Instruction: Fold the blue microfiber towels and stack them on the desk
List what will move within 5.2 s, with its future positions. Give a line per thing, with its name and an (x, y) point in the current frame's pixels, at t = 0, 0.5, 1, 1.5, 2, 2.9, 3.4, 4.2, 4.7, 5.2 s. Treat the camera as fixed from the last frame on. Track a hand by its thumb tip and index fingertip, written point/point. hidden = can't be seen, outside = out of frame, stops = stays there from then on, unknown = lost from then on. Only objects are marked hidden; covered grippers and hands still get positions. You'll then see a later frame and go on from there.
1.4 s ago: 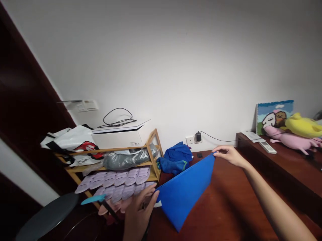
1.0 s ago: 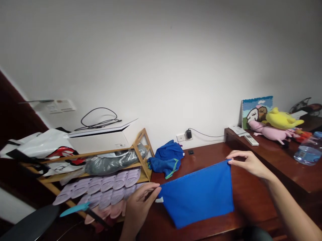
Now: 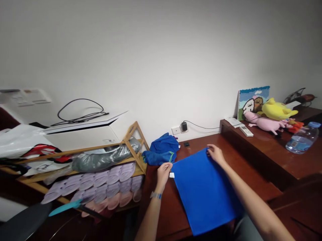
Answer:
plain blue microfiber towel with white tag: (205, 191) (201, 186) (197, 192) (196, 199) (195, 195) stops
left hand: (172, 163)/(172, 164) (185, 189)/(185, 181) (189, 192)/(191, 185) (186, 191)/(185, 181) (189, 175)/(190, 168) (188, 175)/(185, 168) (178, 175)/(176, 167) (177, 174)/(173, 167) (197, 195)/(195, 183) (188, 198)/(186, 185)
right hand: (206, 148)/(206, 146) (203, 183)/(201, 176) (207, 182)/(208, 174) (204, 173)/(205, 166) (203, 173)/(204, 165) (201, 172)/(200, 165) (205, 168)/(204, 161) (203, 170)/(203, 162) (204, 188)/(204, 178) (204, 193)/(202, 181)

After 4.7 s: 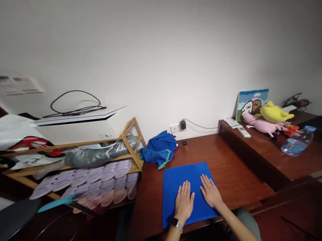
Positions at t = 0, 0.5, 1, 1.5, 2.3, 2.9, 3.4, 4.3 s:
left hand: (193, 194)/(191, 182) (184, 197)/(182, 183) (176, 208)/(171, 194) (190, 190)/(188, 179) (184, 173)/(182, 167) (190, 175)/(189, 167) (170, 177)/(169, 169) (170, 174)/(169, 167)
right hand: (200, 187)/(200, 177) (200, 192)/(198, 180) (211, 195)/(211, 183) (200, 186)/(200, 176) (198, 174)/(198, 166) (196, 171)/(196, 164) (196, 171)/(196, 164) (196, 169)/(197, 162)

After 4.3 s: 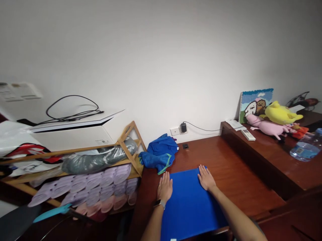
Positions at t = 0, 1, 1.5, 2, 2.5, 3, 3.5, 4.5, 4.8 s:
plain blue microfiber towel with white tag: (190, 203) (190, 203) (190, 203) (190, 203) (190, 203) (190, 203) (190, 203) (209, 192) (213, 175)
left hand: (171, 180)/(170, 172) (185, 178)/(184, 170) (176, 178)/(174, 170) (176, 179)/(176, 171) (195, 199)/(194, 187) (183, 209)/(183, 194) (166, 219)/(167, 204) (149, 202)/(150, 192) (150, 202)/(150, 193)
right hand: (198, 174)/(199, 166) (202, 173)/(202, 166) (197, 173)/(197, 165) (199, 175)/(200, 167) (194, 197)/(193, 185) (198, 203)/(198, 190) (206, 208)/(206, 193) (200, 205)/(202, 190) (203, 184)/(206, 174)

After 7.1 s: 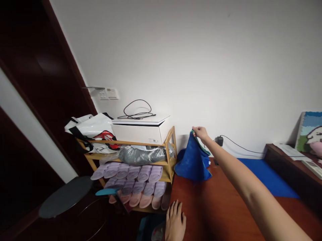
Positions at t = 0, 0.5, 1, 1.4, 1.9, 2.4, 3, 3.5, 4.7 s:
blue microfiber towel with green trim: (194, 159) (204, 146) (248, 223) (254, 239) (244, 232) (244, 197) (237, 235) (229, 225) outside
left hand: (180, 215)/(182, 203) (181, 213)/(183, 203) (213, 193)/(210, 180) (252, 198)/(242, 185) (233, 187)/(225, 174) (198, 154)/(188, 148) (257, 203)/(251, 197) outside/(208, 224) (185, 186)/(182, 184)
right hand: (191, 124)/(194, 131) (210, 101)/(210, 107) (237, 153)/(236, 153) (256, 178)/(252, 175) (283, 152)/(274, 152) outside (253, 201)/(244, 199) (264, 193)/(260, 201) outside

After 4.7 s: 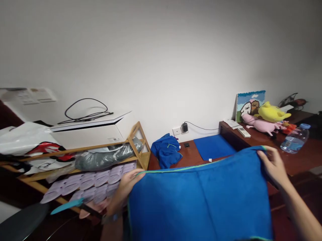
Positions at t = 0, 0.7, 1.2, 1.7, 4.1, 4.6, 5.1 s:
blue microfiber towel with green trim: (201, 201) (200, 186) (199, 187) (198, 189) (192, 173) stops
left hand: (144, 173)/(144, 173) (166, 213)/(168, 208) (156, 227)/(160, 223) (156, 208)/(161, 206) (167, 154)/(165, 156) (154, 173)/(155, 174) (163, 161)/(161, 155)
right hand: (259, 153)/(260, 149) (222, 193)/(219, 185) (227, 202)/(224, 188) (225, 194)/(222, 183) unknown

